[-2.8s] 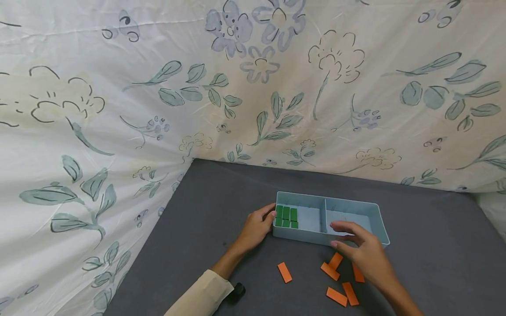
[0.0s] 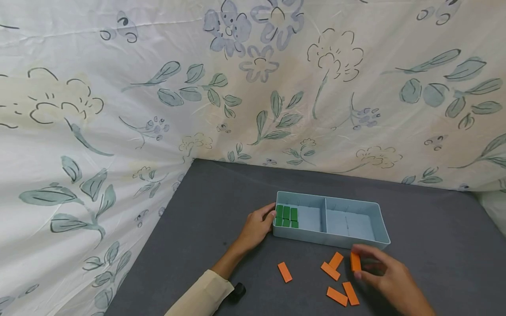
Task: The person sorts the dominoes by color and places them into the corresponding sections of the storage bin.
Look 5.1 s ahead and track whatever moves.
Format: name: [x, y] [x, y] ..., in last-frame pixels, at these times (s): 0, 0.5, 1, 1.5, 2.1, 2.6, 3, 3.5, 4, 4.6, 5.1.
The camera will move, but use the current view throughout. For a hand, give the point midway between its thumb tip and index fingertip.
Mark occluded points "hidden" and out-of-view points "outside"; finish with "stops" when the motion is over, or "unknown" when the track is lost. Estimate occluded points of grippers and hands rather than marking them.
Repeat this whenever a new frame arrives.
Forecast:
orange domino: [356, 262] [353, 246] [352, 233] [346, 225] [338, 218] [334, 215] [331, 214] stops
right hand: [354, 262] [354, 245] [353, 232] [348, 222] [340, 216] [335, 213] [332, 213] [330, 213] [329, 213] [335, 213] [341, 215]

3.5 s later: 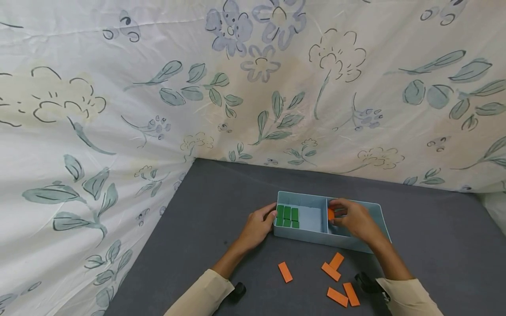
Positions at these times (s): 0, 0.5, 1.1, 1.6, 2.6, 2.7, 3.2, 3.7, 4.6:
right hand: [331, 214] [330, 214] [336, 214] [342, 216] [350, 252] [350, 256] [350, 276] [350, 287] [346, 292]

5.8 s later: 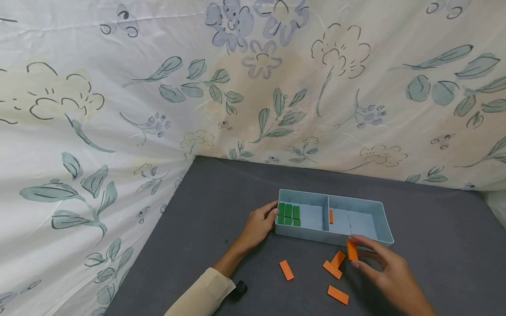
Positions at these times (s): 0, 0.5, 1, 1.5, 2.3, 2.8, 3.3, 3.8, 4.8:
orange domino: [352, 251] [354, 232] [351, 222] [346, 217] [341, 216] [337, 216] stops
right hand: [353, 251] [356, 233] [354, 221] [349, 215] [343, 215] [340, 215] [343, 214] [348, 215] [359, 229]

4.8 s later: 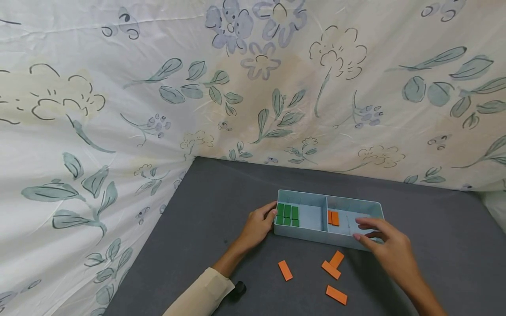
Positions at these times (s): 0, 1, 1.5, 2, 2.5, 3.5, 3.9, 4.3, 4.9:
orange domino: [337, 259] [337, 259] [334, 259] [332, 261] [331, 258] [334, 256] [339, 253] [345, 244] [349, 231]
right hand: [357, 229] [343, 256] [337, 260] [333, 262] [333, 260] [335, 258] [340, 252] [347, 245] [352, 232]

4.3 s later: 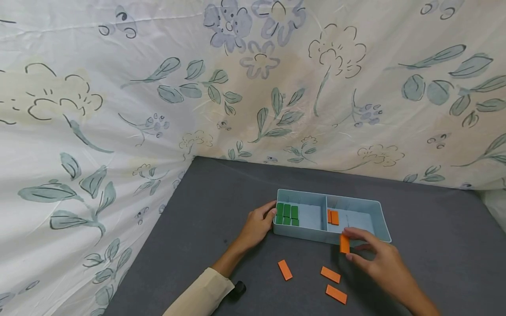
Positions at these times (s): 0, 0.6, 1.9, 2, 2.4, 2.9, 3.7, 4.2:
orange domino: [345, 243] [349, 230] [346, 218] stops
right hand: [346, 244] [352, 231] [349, 217] [349, 217] [348, 216] [349, 215] [353, 217] [354, 225]

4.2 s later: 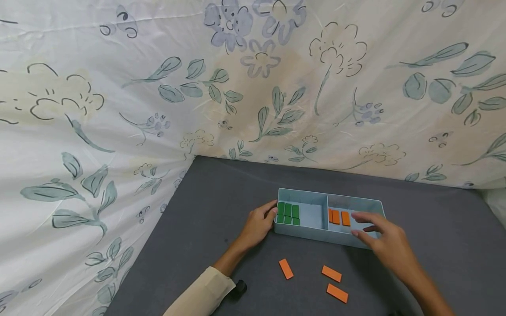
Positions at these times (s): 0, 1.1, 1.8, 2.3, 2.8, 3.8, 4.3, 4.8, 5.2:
orange domino: [332, 274] [332, 274] [329, 275] [328, 274] [330, 269] [345, 233] [344, 223] [340, 220] [337, 218]
right hand: [356, 224] [340, 266] [330, 276] [325, 274] [327, 268] [346, 235] [345, 222] [342, 216] [339, 216]

